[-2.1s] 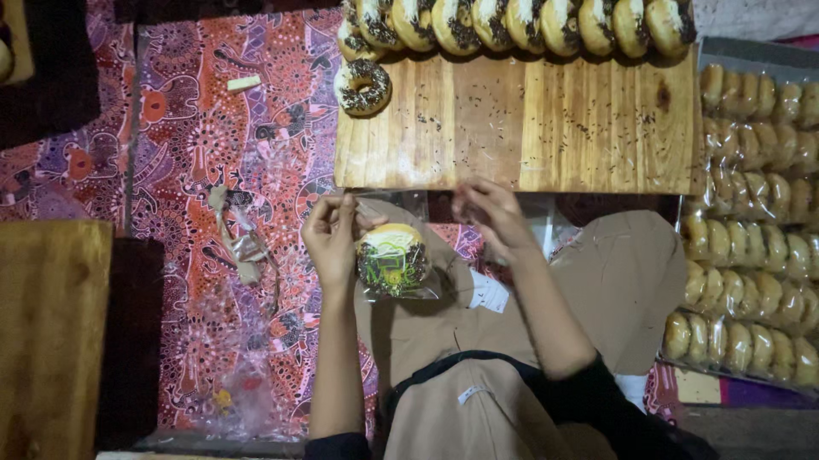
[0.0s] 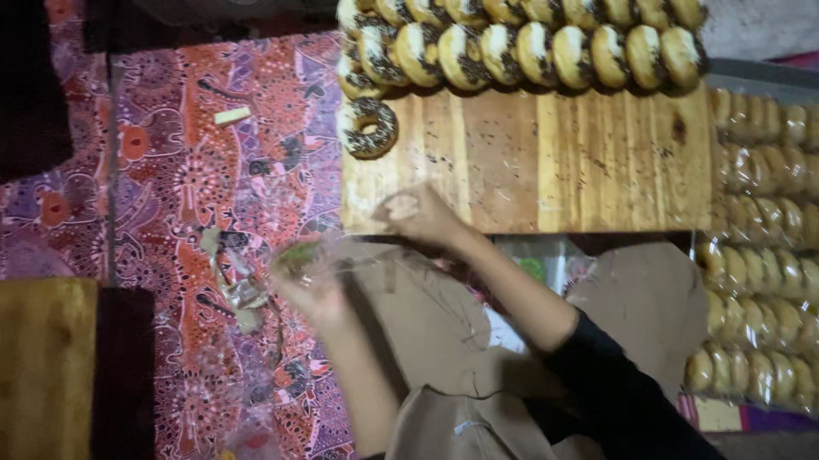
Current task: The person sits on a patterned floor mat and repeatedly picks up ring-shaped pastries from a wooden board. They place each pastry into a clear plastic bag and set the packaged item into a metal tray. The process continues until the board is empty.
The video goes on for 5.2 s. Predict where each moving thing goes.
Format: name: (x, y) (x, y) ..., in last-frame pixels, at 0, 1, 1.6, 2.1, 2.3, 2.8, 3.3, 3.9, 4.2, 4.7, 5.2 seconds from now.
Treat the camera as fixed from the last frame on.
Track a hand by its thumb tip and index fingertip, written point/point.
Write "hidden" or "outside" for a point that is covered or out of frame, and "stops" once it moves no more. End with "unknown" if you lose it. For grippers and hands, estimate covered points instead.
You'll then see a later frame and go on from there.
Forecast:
chocolate and cheese donut: (367, 128) (411, 233) (451, 273) (532, 329) (530, 327) (500, 328) (466, 390) (443, 376) (420, 309) (450, 270) (508, 297)
clear plastic bag with green print: (311, 259) (311, 271) (445, 272) (535, 329) (533, 327) (503, 328) (469, 391) (447, 378) (422, 305) (449, 270) (507, 297)
left hand: (269, 250)/(277, 244) (275, 281)/(292, 256) (426, 276)/(417, 249) (515, 374)/(516, 362) (519, 374)/(524, 361) (505, 380)/(511, 370) (412, 363)/(416, 361) (383, 321)/(388, 322) (371, 276)/(377, 279) (431, 278)/(418, 289) (498, 299)/(489, 287)
right hand: (365, 229)/(369, 211) (408, 272)/(458, 175) (467, 289)/(477, 241) (544, 368)/(538, 358) (531, 365)/(532, 364) (518, 380)/(517, 364) (525, 375)/(502, 315) (526, 378)/(500, 317) (446, 257)/(439, 262) (454, 270)/(468, 263) (504, 293)/(513, 277)

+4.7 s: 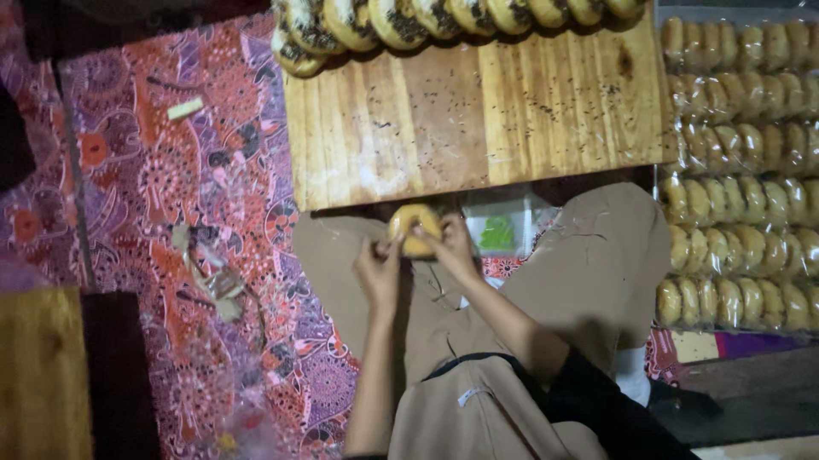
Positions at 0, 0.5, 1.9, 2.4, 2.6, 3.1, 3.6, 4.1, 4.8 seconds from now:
chocolate and cheese donut: (415, 230) (472, 248) hidden hidden hidden hidden hidden hidden hidden
chocolate and cheese donut: (624, 4) (624, 4) (624, 4) (624, 4) (624, 4) (624, 4) (646, 18) (577, 97) (463, 192)
clear plastic bag with green print: (415, 230) (472, 248) hidden hidden hidden hidden hidden hidden hidden
clear plastic bag with green print: (496, 227) (496, 227) (496, 227) (515, 207) (523, 194) (437, 164) (396, 203) (395, 189) (444, 186)
left hand: (396, 239)/(385, 252) (461, 249)/(455, 240) (583, 309)/(584, 303) (495, 177)/(476, 173) (527, 187)/(533, 180) (415, 133)/(427, 129) (359, 181)/(375, 169) (364, 186)/(384, 171) (415, 197)/(414, 151)
right hand: (420, 230)/(433, 222) (467, 244)/(478, 229) (616, 237)/(600, 231) (520, 171)/(513, 157) (540, 208)/(530, 197) (547, 86)/(543, 83) (620, 35)/outside (546, 123)/(610, 91) (461, 234)/(488, 170)

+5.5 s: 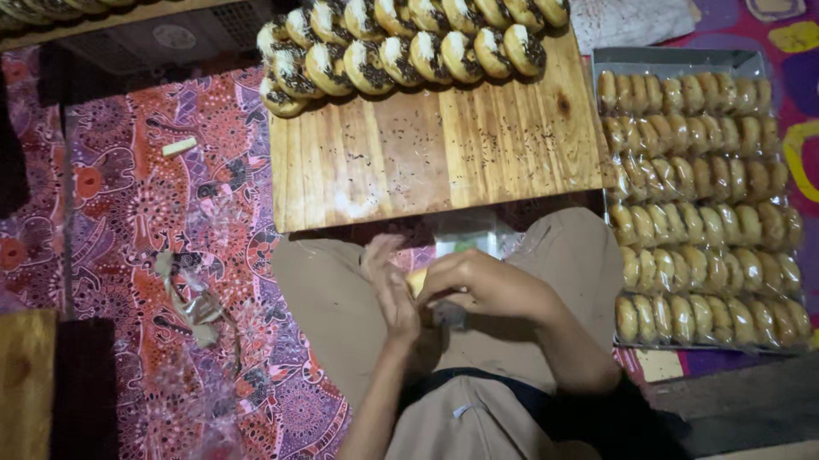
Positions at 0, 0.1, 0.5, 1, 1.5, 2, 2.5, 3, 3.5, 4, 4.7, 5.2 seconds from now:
chocolate and cheese donut: (420, 286) (454, 316) (455, 257) (380, 285) (358, 273) hidden hidden hidden hidden hidden hidden hidden
chocolate and cheese donut: (525, 50) (525, 50) (525, 50) (525, 50) (525, 50) (525, 50) (525, 50) (528, 119) (479, 173) (371, 215) (432, 258) (393, 308)
clear plastic bag with green print: (426, 294) (453, 313) (452, 259) (388, 290) (366, 278) hidden hidden hidden hidden hidden hidden hidden
clear plastic bag with green print: hidden hidden hidden hidden (466, 239) (449, 246) (418, 188) (351, 202) (368, 202) (368, 217) (434, 259) (399, 310)
left hand: (398, 267)/(397, 243) (418, 276)/(432, 267) (433, 294)/(427, 286) (334, 247)/(339, 247) (335, 288)/(333, 297) (447, 227)/(426, 224) (387, 156)/(395, 155) (307, 185)/(324, 181) (324, 197)/(350, 180) (362, 217)/(370, 192) (429, 293)/(427, 283) (344, 261)/(349, 263)
right hand: (444, 294)/(426, 283) (452, 289)/(434, 269) (448, 307)/(447, 295) (438, 286)/(420, 249) (421, 273)/(425, 269) (454, 245)/(454, 232) (467, 206)/(444, 191) (528, 142)/(560, 66) (477, 203)/(501, 158) (415, 231)/(408, 202) (444, 305)/(441, 287) (448, 290)/(427, 241)

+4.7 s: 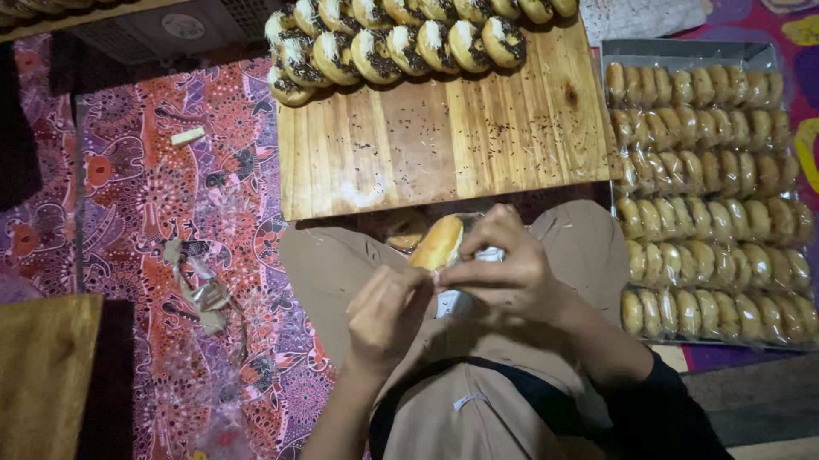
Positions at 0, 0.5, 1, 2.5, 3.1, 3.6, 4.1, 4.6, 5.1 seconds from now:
chocolate and cheese donut: (438, 244) (399, 296) (375, 261) hidden hidden hidden hidden hidden (399, 210)
chocolate and cheese donut: (503, 42) (503, 42) (503, 42) (516, 103) (451, 182) (436, 192) (422, 203) (404, 204) (449, 270)
clear plastic bag with green print: (439, 247) (403, 300) (382, 264) hidden hidden hidden hidden hidden (399, 210)
clear plastic bag with green print: hidden hidden (467, 231) (350, 196) (371, 188) (379, 198) (383, 202) (395, 206) (449, 275)
left hand: (434, 279)/(432, 268) (350, 249)/(355, 251) (352, 262)/(348, 271) (314, 164)/(328, 165) (317, 182)/(356, 162) (360, 199)/(367, 168) (382, 205)/(382, 151) (401, 207)/(415, 178) (437, 269)/(429, 257)
right hand: (448, 291)/(445, 274) (452, 280)/(432, 232) (427, 256)/(435, 258) (519, 124)/(549, 55) (447, 209)/(468, 152) (432, 218)/(445, 165) (423, 239)/(438, 174) (442, 227)/(442, 200) (472, 243)/(455, 227)

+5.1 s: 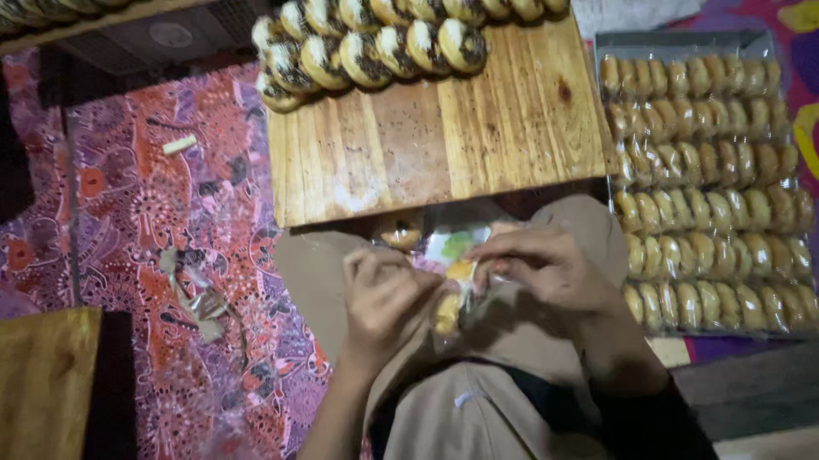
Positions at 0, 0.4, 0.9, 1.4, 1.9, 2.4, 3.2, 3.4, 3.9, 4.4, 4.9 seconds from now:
chocolate and cheese donut: (453, 296) (438, 267) (389, 301) (365, 273) (402, 229) stops
chocolate and cheese donut: (462, 46) (462, 46) (462, 46) (462, 46) (462, 46) (462, 46) (453, 121) (454, 129) (416, 219) (387, 226) (394, 228)
clear plastic bag with green print: (453, 299) (441, 267) (393, 303) (373, 275) (402, 228) (397, 224) stops
clear plastic bag with green print: hidden hidden hidden (461, 241) (459, 246) (431, 195) (344, 197) (355, 194) (372, 210) (380, 225) (388, 228)
left hand: (441, 295)/(432, 283) (432, 301)/(428, 283) (332, 245)/(336, 252) (339, 278)/(339, 291) (430, 237)/(418, 223) (419, 195)/(405, 166) (305, 201)/(325, 194) (302, 203)/(335, 187) (336, 225)/(359, 178) (351, 235)/(360, 191) (382, 245)/(396, 185)
right hand: (475, 270)/(457, 254) (447, 297)/(437, 288) (408, 254)/(409, 248) (414, 282)/(429, 278) (465, 235)/(460, 224) (441, 221)/(443, 184) (467, 159)/(490, 86) (443, 160)/(485, 108) (405, 255)/(430, 193) (429, 228)/(423, 213) (419, 256)/(425, 208)

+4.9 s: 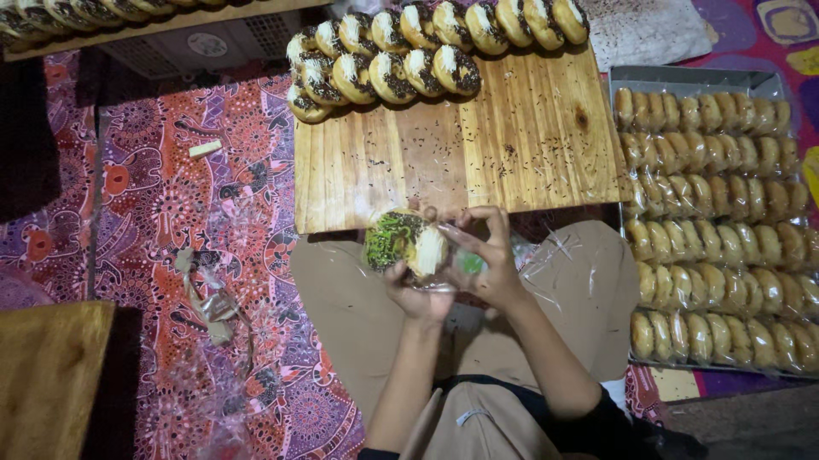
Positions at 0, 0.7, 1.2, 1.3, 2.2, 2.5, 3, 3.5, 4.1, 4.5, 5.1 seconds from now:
chocolate and cheese donut: (408, 241) (408, 241) (408, 241) (408, 241) (408, 241) (408, 241) (408, 241) (408, 241) (417, 248) (464, 295) hidden
chocolate and cheese donut: (412, 245) (460, 310) (439, 272) (427, 273) (422, 281) (361, 318) (361, 298) (363, 294) (479, 294) (529, 305) (507, 319)
clear plastic bag with green print: (408, 239) (408, 239) (408, 239) (408, 239) (408, 239) (408, 239) (408, 239) (408, 239) (418, 250) (463, 296) hidden
clear plastic bag with green print: (407, 245) (462, 310) (440, 274) (430, 275) (423, 281) (361, 318) (364, 298) (372, 297) (480, 294) (535, 306) (519, 316)
left hand: (400, 262)/(415, 202) (443, 270)/(444, 263) (434, 312)/(425, 311) (433, 316)/(427, 313) (419, 330)/(411, 302) (326, 306)/(323, 301) (313, 274)/(315, 278) (334, 307)/(328, 313) (419, 276)/(413, 242) (420, 263)/(479, 278) (478, 295)/(510, 300)
right hand: (433, 274)/(442, 226) (467, 276)/(452, 250) (461, 302)/(448, 283) (453, 308)/(442, 289) (448, 312)/(441, 299) (532, 281)/(522, 267) (390, 249)/(384, 251) (406, 318)/(400, 279) (489, 309)/(488, 281) (552, 309)/(550, 273) (509, 353)/(536, 266)

